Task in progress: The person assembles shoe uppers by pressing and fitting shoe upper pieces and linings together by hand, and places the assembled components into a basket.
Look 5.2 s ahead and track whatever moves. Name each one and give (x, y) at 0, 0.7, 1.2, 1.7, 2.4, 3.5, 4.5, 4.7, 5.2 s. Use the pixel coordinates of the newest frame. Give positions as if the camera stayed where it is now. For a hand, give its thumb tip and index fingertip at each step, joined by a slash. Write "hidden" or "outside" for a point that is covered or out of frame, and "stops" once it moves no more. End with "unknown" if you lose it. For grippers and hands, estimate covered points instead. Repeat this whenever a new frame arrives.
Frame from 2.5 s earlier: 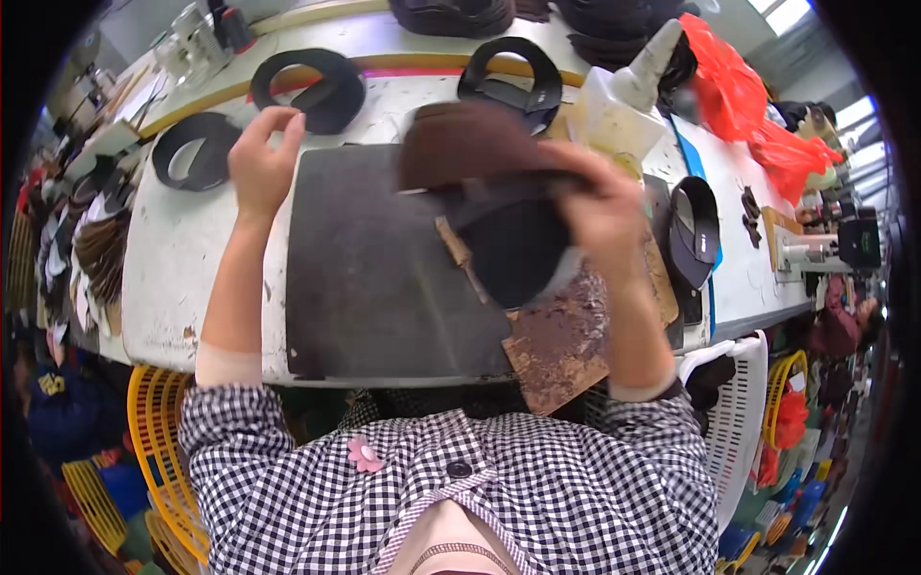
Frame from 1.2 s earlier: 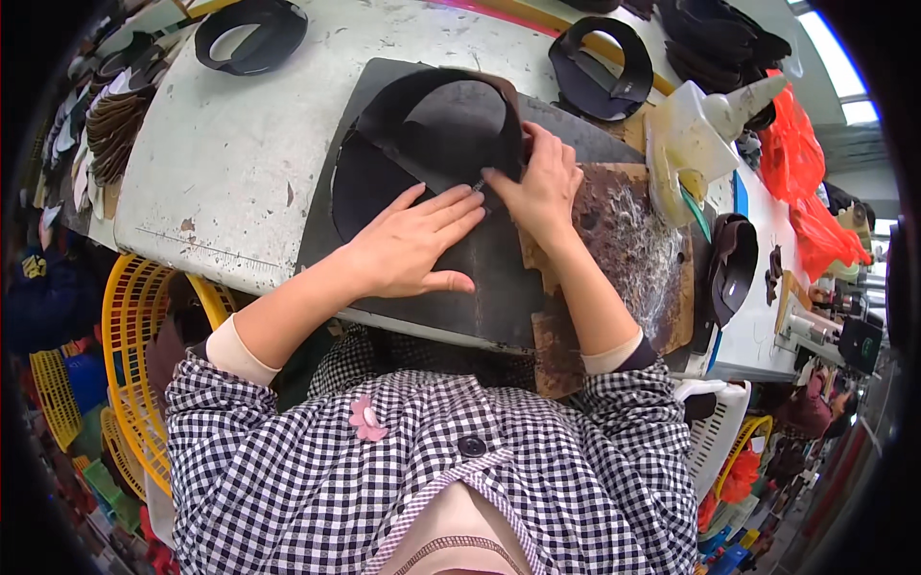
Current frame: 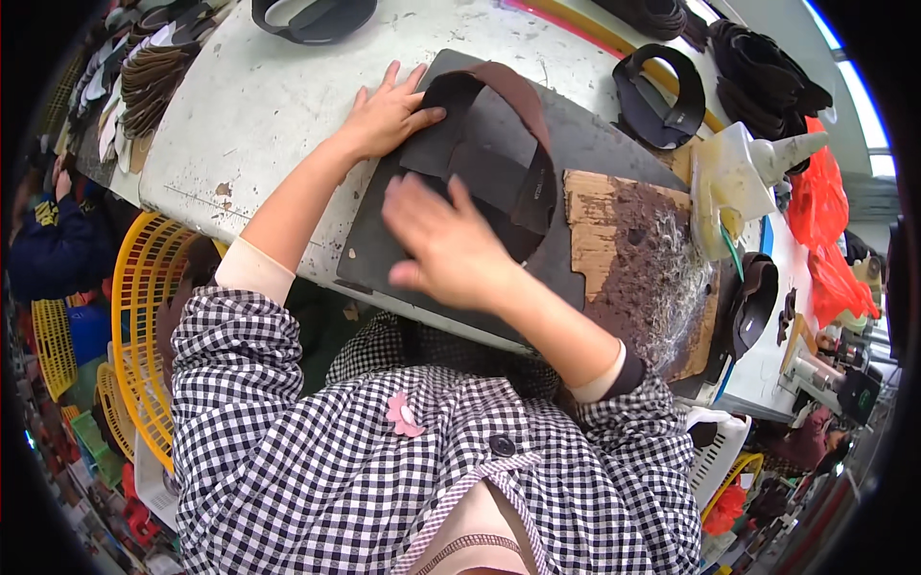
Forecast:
brown shoe upper with black lining: (478, 161) (750, 264) (742, 313) (754, 307) (754, 307) (754, 307) hidden hidden hidden
brown shoe upper with black lining: (314, 14) (393, 23) (474, 143) (459, 174) (473, 166) (440, 199) (765, 317) stops
brown shoe upper with black lining: (659, 96) (659, 96) (659, 96) (659, 96) (659, 96) (659, 96) (553, 177) (513, 164) (506, 197)
left hand: (441, 117)/(441, 96) (337, 103)/(366, 83) (500, 231)/(502, 169) (476, 307)/(492, 211) (444, 197)/(438, 170) (389, 166)/(399, 127) (503, 223)/(529, 188) (534, 279)/(551, 218) (518, 284)/(535, 242)
right hand: (399, 287)/(396, 221) (781, 284)/(792, 257) (770, 328)/(776, 323) (671, 270)/(691, 236) (542, 170)/(524, 148) (527, 249)/(548, 183) (715, 279)/(737, 254) (540, 238)/(546, 187) (558, 257)/(549, 219)

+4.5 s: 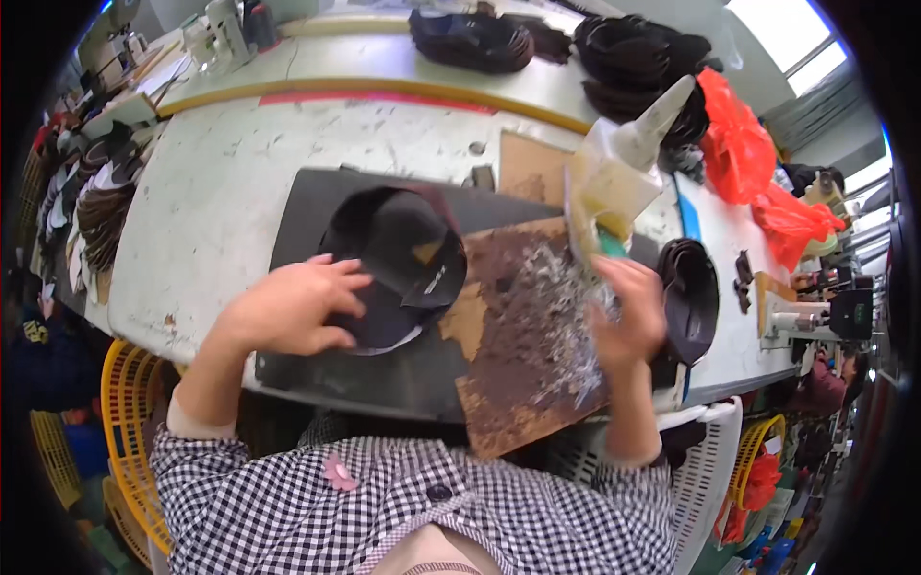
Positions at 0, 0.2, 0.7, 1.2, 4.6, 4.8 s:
brown shoe upper with black lining: (393, 267) (366, 263) (376, 290) (374, 288) (406, 330) (406, 330)
brown shoe upper with black lining: (472, 40) (472, 40) (472, 40) hidden (431, 25) (429, 44)
left hand: (357, 324)/(374, 285) (410, 360)/(413, 300) (398, 368)/(402, 327) (395, 380)/(409, 335) (318, 212)/(318, 193) unknown
right hand: (594, 302)/(606, 269) (403, 323)/(391, 278) (430, 332)/(408, 303) (457, 288)/(431, 280) (483, 31)/(485, 24) (458, 70)/(462, 63)

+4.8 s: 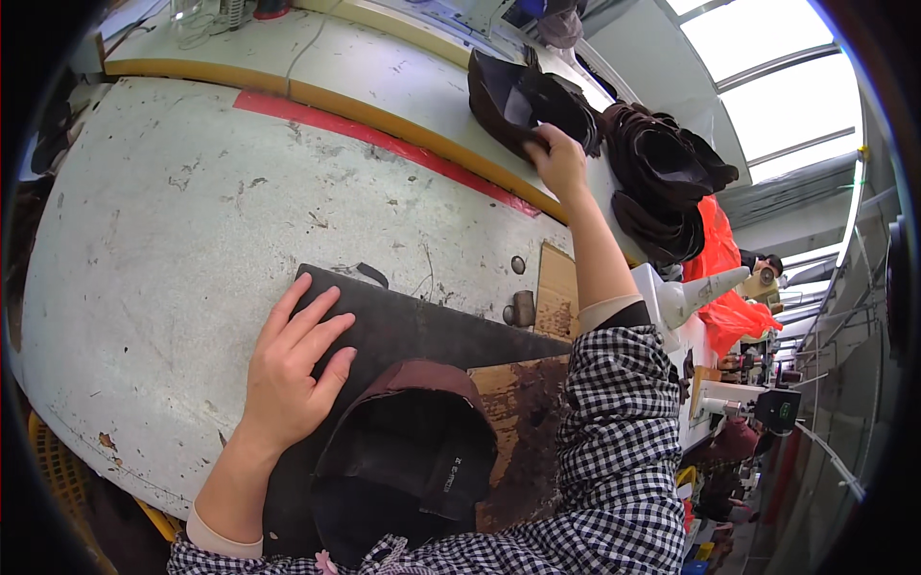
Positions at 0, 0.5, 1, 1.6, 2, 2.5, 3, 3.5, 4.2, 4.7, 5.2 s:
brown shoe upper with black lining: (525, 105) (535, 108) (581, 78) (581, 93) (570, 114) (397, 179) (311, 374) (336, 387) (347, 412) (348, 434) (381, 408)
right hand: (527, 142)/(532, 133) (508, 159)/(518, 112) (594, 115)/(599, 110) (647, 135)/(641, 107) (645, 152)/(631, 118) (495, 200)/(458, 158) (411, 443)/(371, 443) (431, 423)/(385, 406) (436, 430)/(393, 420) (418, 452)/(381, 445) (461, 412)/(410, 386)

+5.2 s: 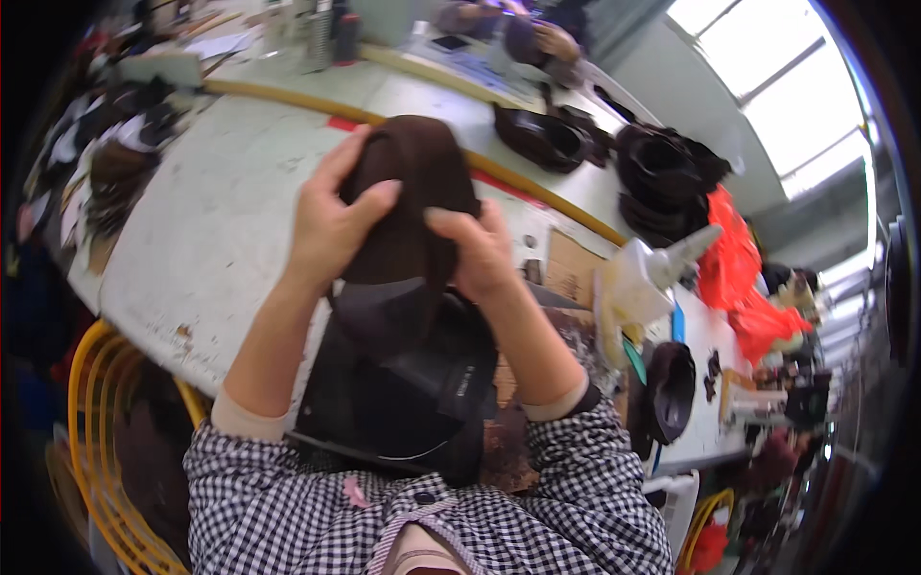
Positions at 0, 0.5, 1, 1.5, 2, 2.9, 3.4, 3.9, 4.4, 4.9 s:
brown shoe upper with black lining: (417, 400) (417, 400) (417, 400) (417, 400) (417, 400) (417, 400) (448, 358) (501, 322) (508, 361) (489, 380)
brown shoe upper with black lining: (403, 230) (449, 219) (457, 222) (410, 235) (414, 243) (535, 117) (627, 228) stops
left hand: (391, 189)/(365, 135) (383, 192)/(380, 130) (395, 200)/(393, 129) (397, 218)/(400, 137) (406, 206)/(397, 149) (359, 284)/(361, 252) (398, 365)/(419, 350) (421, 381)/(424, 329) (489, 381)/(497, 365) (489, 368)/(497, 362)
right hand: (430, 208)/(414, 208) (433, 203)/(421, 207) (441, 212)/(425, 217) (454, 212)/(436, 198) (464, 213)/(445, 197) (524, 158)/(536, 137) (551, 360)/(543, 338) (578, 384)/(586, 369) (577, 405)/(575, 389) (564, 405)/(555, 388)

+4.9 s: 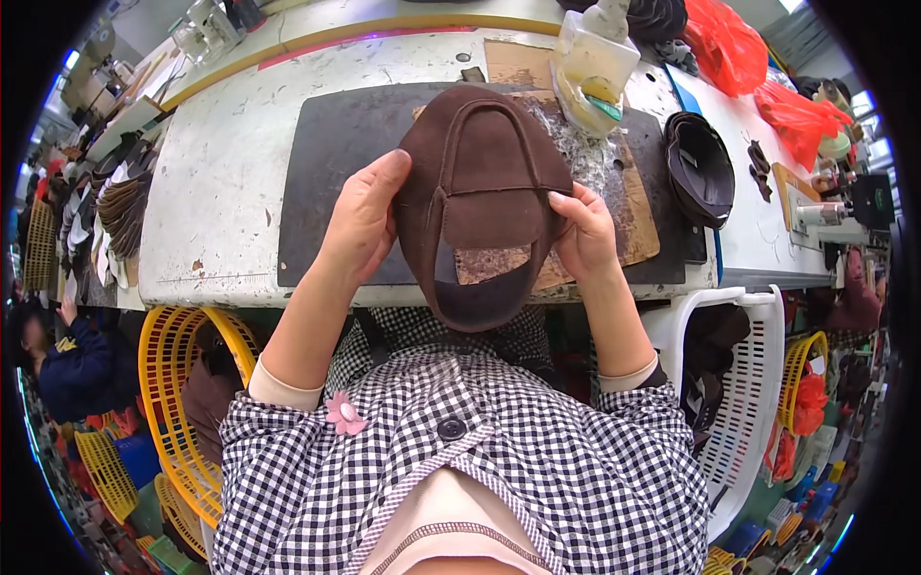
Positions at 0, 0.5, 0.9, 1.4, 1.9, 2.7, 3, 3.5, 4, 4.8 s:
brown shoe upper with black lining: (481, 204) (470, 208) (455, 224) (426, 218) (371, 184) (385, 195) (387, 194) (384, 193) (383, 194) hidden
brown shoe upper with black lining: outside outside outside outside outside outside outside outside outside (495, 15)
left hand: (402, 151)/(433, 153) (414, 191)/(422, 163) (386, 180)/(404, 162) (351, 157)/(369, 146) (301, 140)/(320, 129) (328, 154)/(340, 148) stops
right hand: (554, 195)/(539, 179) (530, 214)/(519, 189) (516, 213)/(500, 192) (470, 182)/(460, 174) (426, 18)/outside outside outside outside outside outside

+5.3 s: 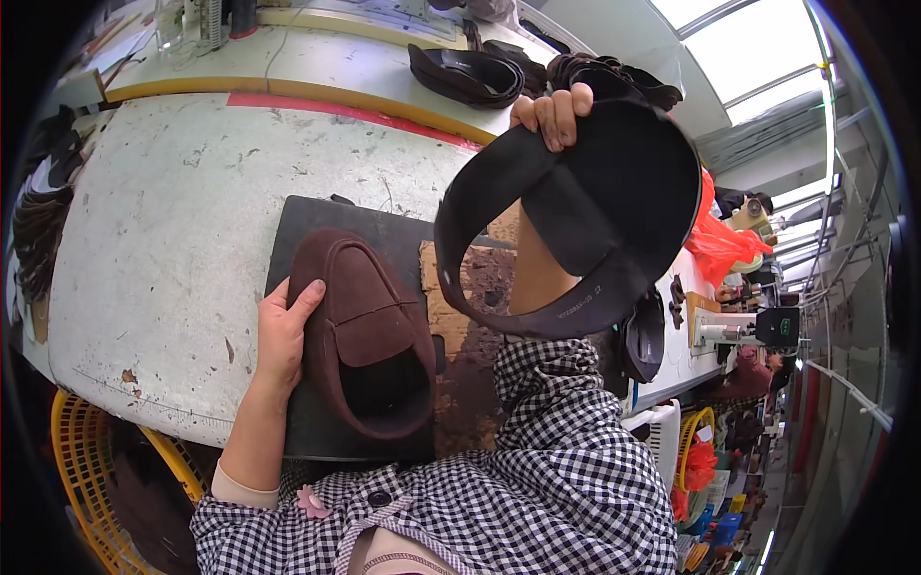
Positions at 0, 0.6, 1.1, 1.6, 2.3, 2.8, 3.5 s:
brown shoe upper with black lining: hidden hidden (360, 333) (406, 361) (767, 310) (651, 329) (660, 347)
brown shoe upper with black lining: (570, 216) (456, 151) (523, 3) (507, 81) stops
right hand: (597, 105)/(596, 116) (560, 87)/(525, 72) (529, 16)/(543, 13) (422, 247)/(413, 194) (756, 333)/(759, 327) (680, 358)/(687, 330) (670, 342)/(678, 327)

